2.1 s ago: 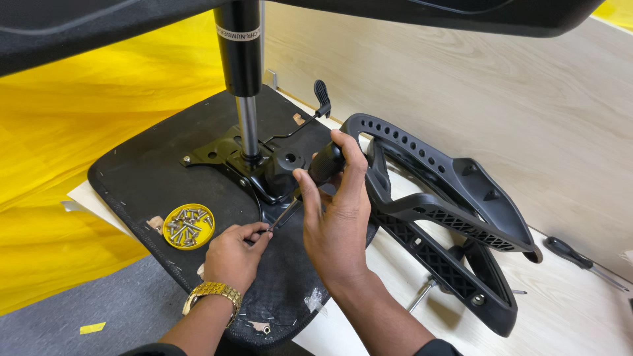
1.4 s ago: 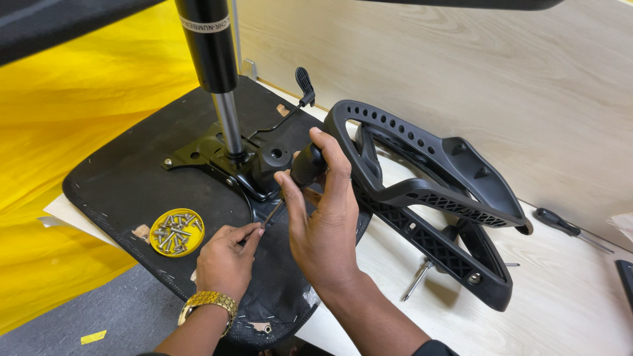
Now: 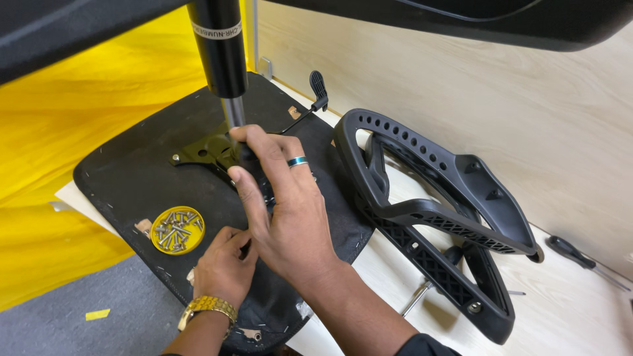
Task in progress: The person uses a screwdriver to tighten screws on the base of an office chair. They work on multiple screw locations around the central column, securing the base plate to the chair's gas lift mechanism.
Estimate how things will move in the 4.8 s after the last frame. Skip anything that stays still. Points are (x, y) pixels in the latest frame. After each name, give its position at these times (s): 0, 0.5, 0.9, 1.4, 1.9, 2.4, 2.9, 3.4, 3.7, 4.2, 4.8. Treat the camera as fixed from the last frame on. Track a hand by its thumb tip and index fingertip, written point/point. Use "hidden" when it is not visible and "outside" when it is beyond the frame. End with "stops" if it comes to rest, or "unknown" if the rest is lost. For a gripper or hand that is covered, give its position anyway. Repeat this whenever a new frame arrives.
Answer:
black-handled screwdriver: (252, 171) (262, 158) (247, 165) (228, 188) (229, 175) (221, 181) (240, 174) (243, 171) (241, 170) (250, 167) (251, 171)
right hand: (237, 175)/(242, 132) (256, 167)/(258, 129) (228, 167)/(223, 130) (209, 193)/(199, 155) (205, 179)/(203, 141) (204, 186)/(196, 146) (223, 177)/(220, 141) (223, 173)/(221, 134) (227, 171)/(223, 135) (241, 174)/(234, 137) (242, 177)/(238, 139)

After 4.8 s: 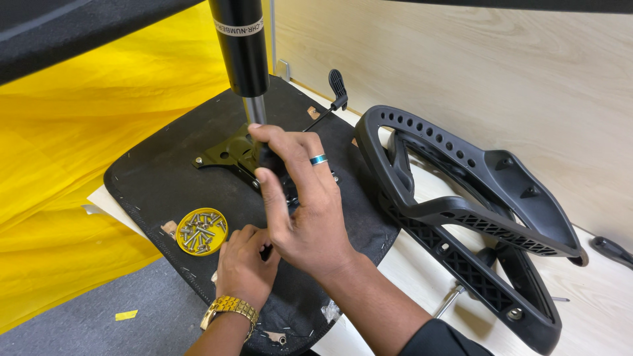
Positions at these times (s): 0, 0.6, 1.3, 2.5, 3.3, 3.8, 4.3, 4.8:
black-handled screwdriver: (272, 165) (268, 159) (286, 160) (275, 165) (269, 172) (264, 172) (264, 167) (258, 170)
right hand: (263, 171)/(258, 133) (258, 169)/(263, 122) (276, 173)/(281, 126) (257, 169)/(259, 133) (256, 175)/(246, 141) (248, 177)/(243, 138) (248, 171)/(241, 130) (256, 180)/(242, 147)

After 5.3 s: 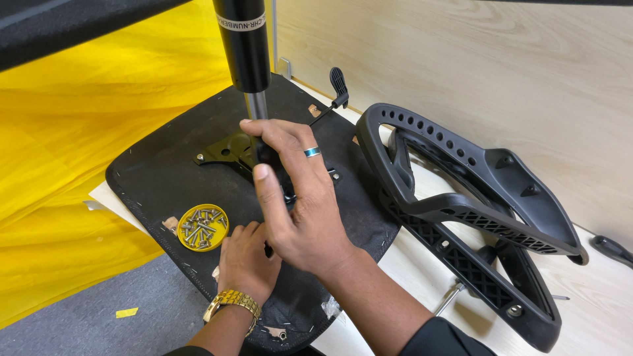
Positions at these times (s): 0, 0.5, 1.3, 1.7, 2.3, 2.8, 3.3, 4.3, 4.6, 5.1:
black-handled screwdriver: (272, 161) (264, 164) (278, 154) (276, 157) (258, 170) (263, 171) (262, 172) (278, 157) (293, 150) (291, 152)
right hand: (261, 171)/(252, 128) (252, 171)/(241, 128) (274, 164)/(265, 131) (264, 165)/(260, 127) (249, 179)/(240, 143) (249, 179)/(246, 144) (244, 176)/(244, 139) (259, 167)/(260, 126) (282, 159)/(275, 124) (278, 162)/(275, 127)

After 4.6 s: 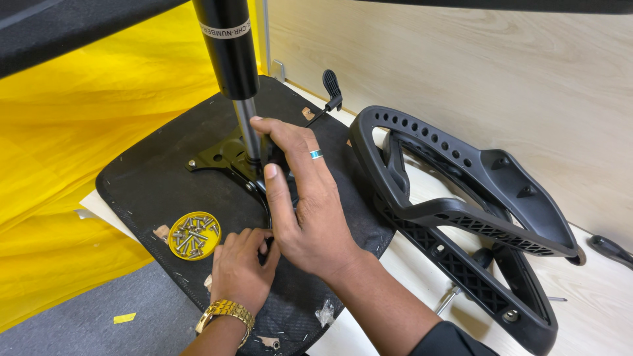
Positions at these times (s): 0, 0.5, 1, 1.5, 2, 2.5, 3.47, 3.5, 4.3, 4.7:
black-handled screwdriver: (280, 160) (278, 162) (266, 163) (254, 169) (248, 170) (252, 165) (247, 165) (247, 166) (260, 162) (261, 157)
right hand: (270, 169)/(260, 134) (265, 172)/(260, 137) (259, 177)/(250, 133) (237, 178)/(232, 133) (233, 181)/(226, 138) (232, 173)/(224, 134) (237, 174)/(223, 138) (235, 175)/(223, 138) (240, 167)/(239, 127) (252, 169)/(243, 126)

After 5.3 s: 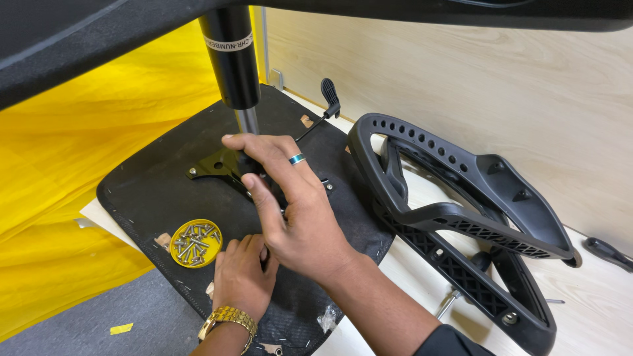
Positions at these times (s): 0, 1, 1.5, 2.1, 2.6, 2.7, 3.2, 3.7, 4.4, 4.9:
black-handled screwdriver: (254, 169) (259, 165) (257, 164) (256, 161) (264, 159) (263, 159) (251, 173) (243, 174) (273, 152) (268, 160)
left hand: (276, 253)/(266, 253) (278, 252)/(269, 252) (277, 250)/(266, 254) (276, 250)/(271, 244) (276, 247)/(273, 240) (275, 248)/(272, 241) (275, 252)/(266, 254) (275, 258)/(267, 243) (273, 248)/(272, 241) (274, 248)/(273, 239)
right hand: (248, 179)/(234, 146) (263, 180)/(244, 143) (250, 176)/(241, 140) (256, 173)/(237, 131) (265, 174)/(250, 134) (258, 172)/(241, 131) (248, 185)/(234, 149) (234, 181)/(219, 140) (270, 165)/(263, 127) (274, 171)/(257, 137)

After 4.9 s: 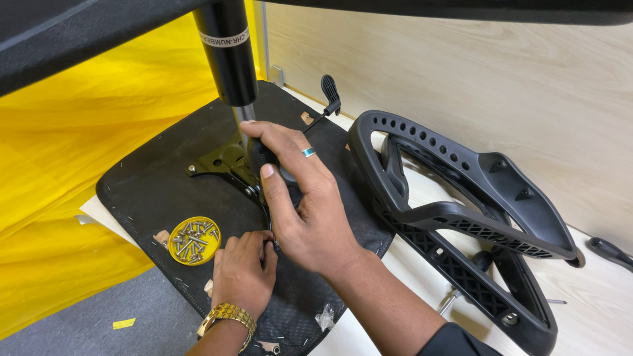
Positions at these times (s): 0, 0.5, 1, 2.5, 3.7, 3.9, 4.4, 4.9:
black-handled screwdriver: (262, 158) (260, 157) (260, 157) (264, 173) (262, 160) (263, 162) (250, 182) (289, 168)
left hand: (272, 246)/(271, 237) (271, 247)/(270, 240) (277, 250)/(270, 239) (276, 251)/(268, 246) (274, 249)/(271, 243) (275, 248)/(272, 239) (276, 252)/(264, 254) (272, 250)/(274, 239)
right hand: (269, 169)/(251, 135) (248, 170)/(243, 128) (244, 168)/(244, 128) (247, 179)/(244, 134) (258, 174)/(250, 136) (253, 176)/(244, 131) (229, 197)/(225, 159) (271, 184)/(278, 124)

